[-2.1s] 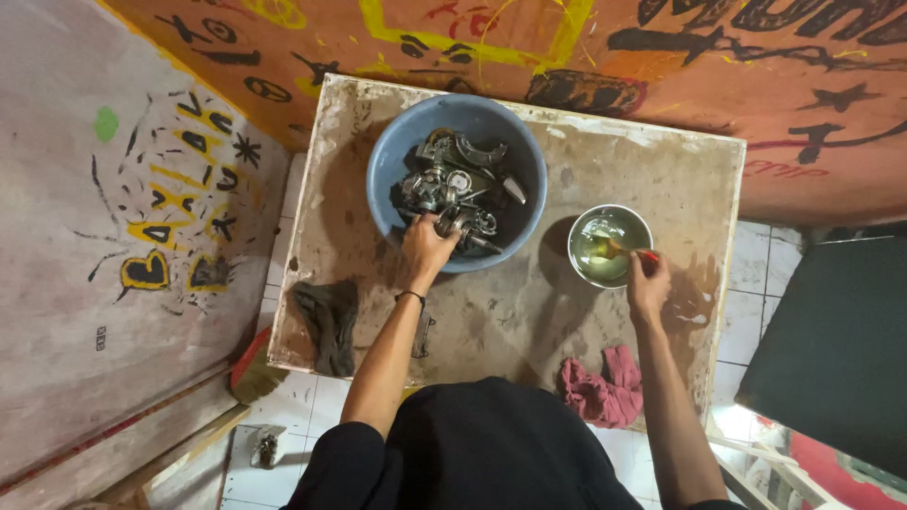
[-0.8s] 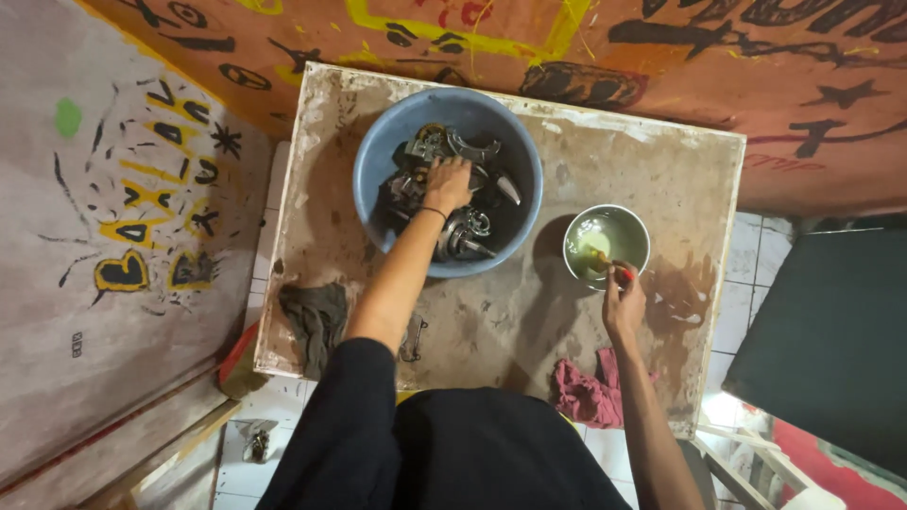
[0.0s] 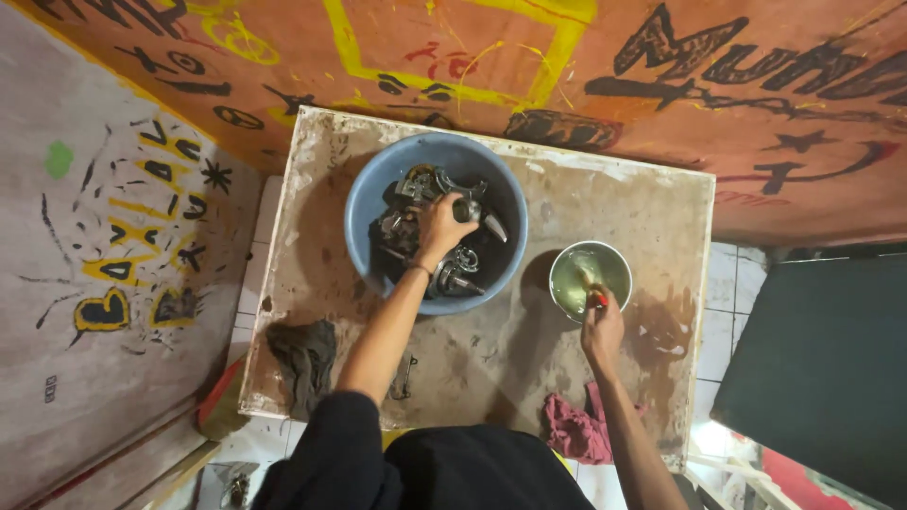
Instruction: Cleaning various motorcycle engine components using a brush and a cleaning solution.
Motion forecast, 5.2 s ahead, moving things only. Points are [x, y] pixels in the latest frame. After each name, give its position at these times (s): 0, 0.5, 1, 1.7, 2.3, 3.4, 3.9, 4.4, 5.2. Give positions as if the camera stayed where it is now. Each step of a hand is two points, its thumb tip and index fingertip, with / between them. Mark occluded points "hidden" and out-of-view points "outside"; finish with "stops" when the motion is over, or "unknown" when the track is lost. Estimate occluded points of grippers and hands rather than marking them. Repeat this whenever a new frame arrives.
yellow paintbrush with red tip: [592, 292] [616, 291] [608, 305] [604, 290] [503, 288] [512, 278] [526, 280] [522, 277] [489, 297]
small silver piston: [465, 210] [491, 243] [484, 248] [473, 248] [474, 245] [470, 262] [465, 251] [466, 259] [464, 247]
left hand: [475, 221]/[462, 196] [485, 242]/[485, 234] [475, 237]/[488, 237] [462, 237]/[477, 239] [460, 228]/[478, 232] [455, 250]/[469, 250] [447, 243]/[473, 242] [448, 241]/[474, 244] [443, 226]/[483, 233]
right hand: [591, 296]/[596, 286] [630, 304]/[630, 301] [611, 308]/[617, 306] [609, 303]/[614, 295] [524, 298]/[522, 289] [528, 293]/[527, 280] [548, 295]/[546, 285] [558, 284]/[553, 277] [509, 312]/[510, 298]

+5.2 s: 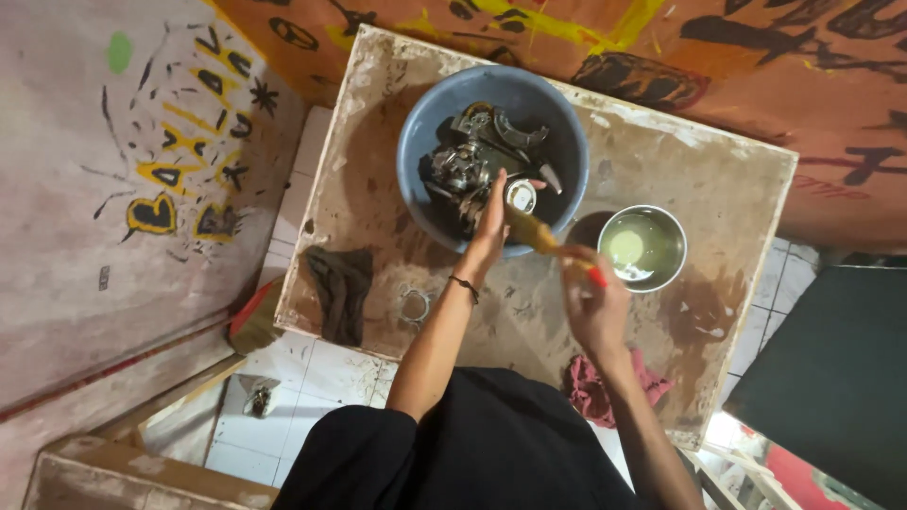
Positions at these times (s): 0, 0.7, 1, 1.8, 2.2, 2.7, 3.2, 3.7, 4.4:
yellow paintbrush with red tip: [550, 245] [585, 216] [582, 239] [597, 230] [590, 230] [599, 236] [601, 236] [585, 233] [599, 237]
small silver piston: [520, 197] [540, 219] [524, 199] [532, 197] [534, 193] [536, 197] [536, 197] [524, 202] [527, 214]
left hand: [502, 173]/[541, 187] [521, 189]/[550, 194] [503, 180]/[535, 169] [543, 211]/[538, 178] [535, 201]/[525, 181] [524, 193]/[533, 190] [520, 190]/[537, 192] [505, 186]/[539, 181] [504, 179]/[534, 194]
right hand: [568, 264]/[572, 250] [601, 238]/[604, 226] [608, 254]/[605, 243] [626, 251]/[625, 239] [612, 247]/[613, 236] [628, 258]/[623, 248] stops

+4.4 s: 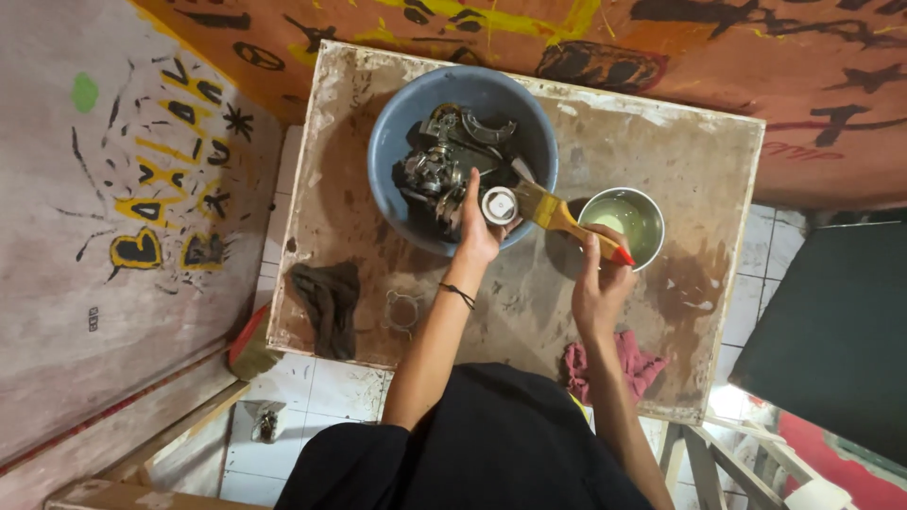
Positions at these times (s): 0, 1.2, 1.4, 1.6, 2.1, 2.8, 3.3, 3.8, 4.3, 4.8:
yellow paintbrush with red tip: [564, 221] [546, 213] [549, 235] [555, 219] [525, 222] [544, 222] [560, 217] [561, 206] [541, 213] [522, 228]
small silver piston: [499, 205] [492, 193] [487, 199] [493, 197] [506, 184] [499, 186] [497, 187] [500, 192] [500, 189] [495, 186]
left hand: [472, 174]/[504, 185] [474, 173]/[499, 169] [471, 169]/[490, 172] [480, 171]/[497, 181] [487, 185]/[493, 168] [482, 174]/[481, 157] [484, 173]/[484, 159] [491, 176]/[495, 169] [491, 178]/[493, 165] [476, 173]/[478, 163]
right hand: [593, 237]/[591, 226] [584, 229]/[576, 221] [585, 248]/[579, 239] [592, 234]/[586, 226] [537, 244]/[543, 230] [573, 236]/[569, 224] [589, 228]/[585, 217] [586, 220]/[587, 209] [561, 232]/[561, 220] [547, 242]/[545, 233]

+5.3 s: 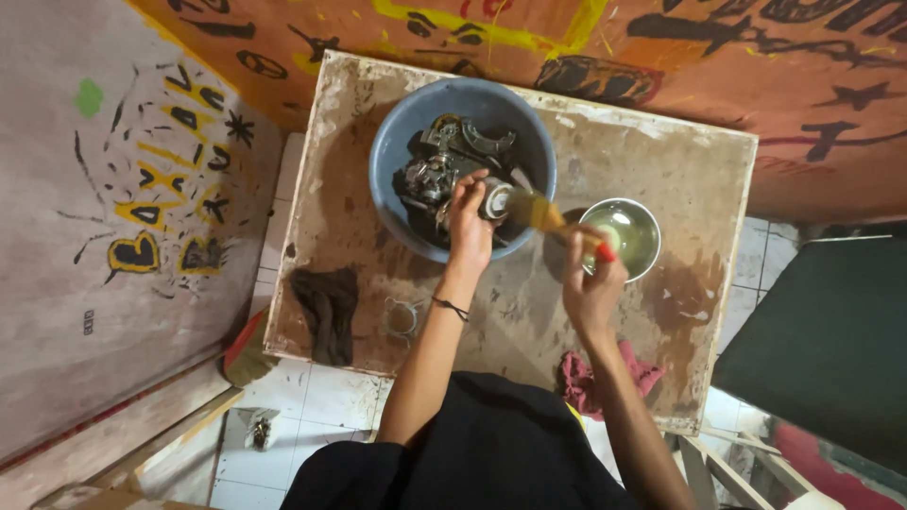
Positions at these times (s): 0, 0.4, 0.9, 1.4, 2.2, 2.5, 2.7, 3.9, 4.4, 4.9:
yellow paintbrush with red tip: [554, 222] [554, 226] [553, 215] [545, 226] [566, 229] [559, 206] [549, 230] [514, 228] [625, 249] [628, 246]
small silver piston: [495, 200] [497, 202] [500, 205] [503, 204] [484, 209] [491, 203] [481, 203] [481, 186] [474, 223] [474, 237]
left hand: [479, 185]/[481, 175] [482, 185]/[485, 175] [487, 186]/[489, 176] [492, 187]/[492, 173] [507, 194]/[492, 197] [510, 207]/[490, 183] [498, 210]/[478, 172] [489, 166]/[492, 182] [461, 195]/[470, 208] [461, 211]/[474, 220]
right hand: [579, 235]/[577, 226] [581, 238]/[580, 228] [576, 231]/[578, 222] [570, 244]/[571, 232] [609, 243]/[595, 237] [589, 233]/[583, 218] [585, 245]/[573, 235] [538, 247]/[530, 241] [635, 264]/[638, 264] [635, 246]/[641, 249]

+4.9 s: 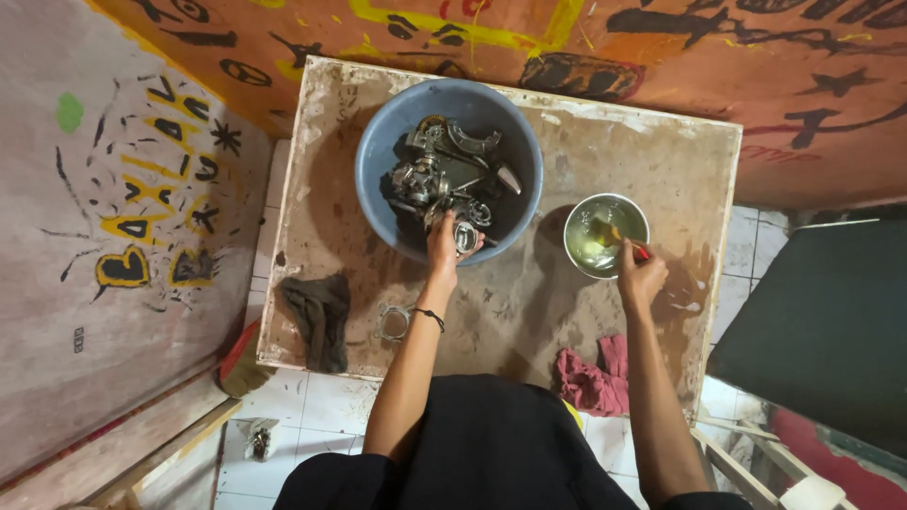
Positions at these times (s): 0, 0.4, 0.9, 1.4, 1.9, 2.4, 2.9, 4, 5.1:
yellow paintbrush with red tip: [618, 239] [619, 249] [626, 250] [509, 228] [492, 231] [476, 238] [487, 240] [518, 216] [532, 214]
small silver piston: [463, 237] [464, 235] [465, 227] [489, 207] [475, 206] [467, 207] [464, 203] [467, 185] [465, 204]
left hand: [449, 211]/[463, 220] [449, 210]/[461, 217] [451, 201]/[473, 214] [474, 188]/[497, 192] [463, 185]/[481, 186] [454, 183]/[475, 184] [448, 179]/[474, 178] [452, 172]/[461, 165] [432, 174]/[475, 176]
right hand: [625, 239]/[631, 242] [632, 246]/[627, 252] [640, 253]/[631, 259] [523, 250]/[529, 234] [504, 242]/[507, 231] [487, 253]/[488, 239] [499, 258]/[501, 242] [551, 229]/[544, 222] [572, 227]/[562, 220]

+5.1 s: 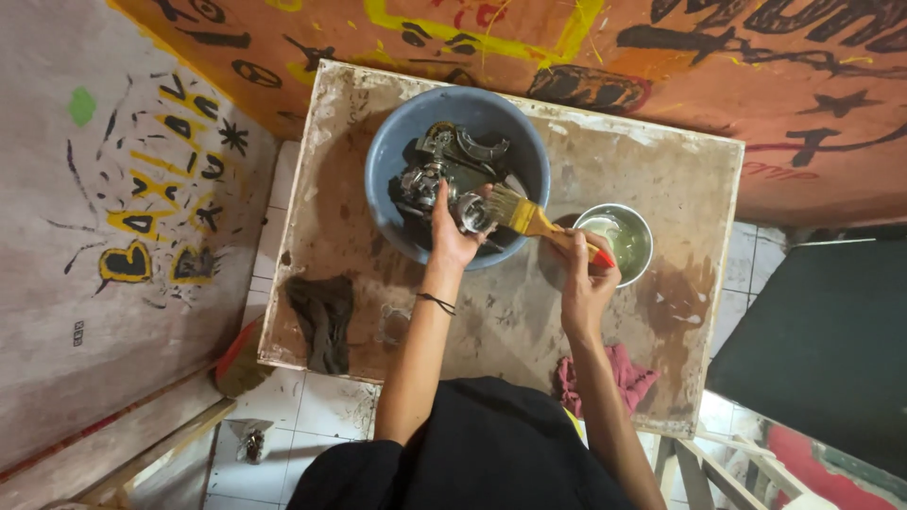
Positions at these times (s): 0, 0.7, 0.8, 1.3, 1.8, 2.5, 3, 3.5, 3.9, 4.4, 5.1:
yellow paintbrush with red tip: [540, 224] [532, 217] [521, 219] [542, 234] [536, 248] [524, 238] [523, 244] [543, 220] [491, 238] [486, 240] [495, 251]
left hand: [441, 182]/[483, 185] [462, 189]/[469, 188] [458, 187]/[473, 189] [439, 185]/[467, 196] [431, 167]/[472, 186] [435, 184]/[468, 192] [451, 183]/[487, 192] [465, 186]/[482, 191] [461, 181]/[482, 191] [461, 196]/[470, 182] [444, 173]/[470, 189]
right hand: [580, 238]/[569, 231] [572, 228]/[561, 222] [564, 227]/[549, 223] [588, 244]/[574, 239] [581, 260]/[568, 256] [564, 249]/[552, 243] [565, 253]/[553, 248] [583, 224]/[572, 221] [498, 273]/[500, 256] [492, 273]/[493, 258] [514, 273]/[514, 262]

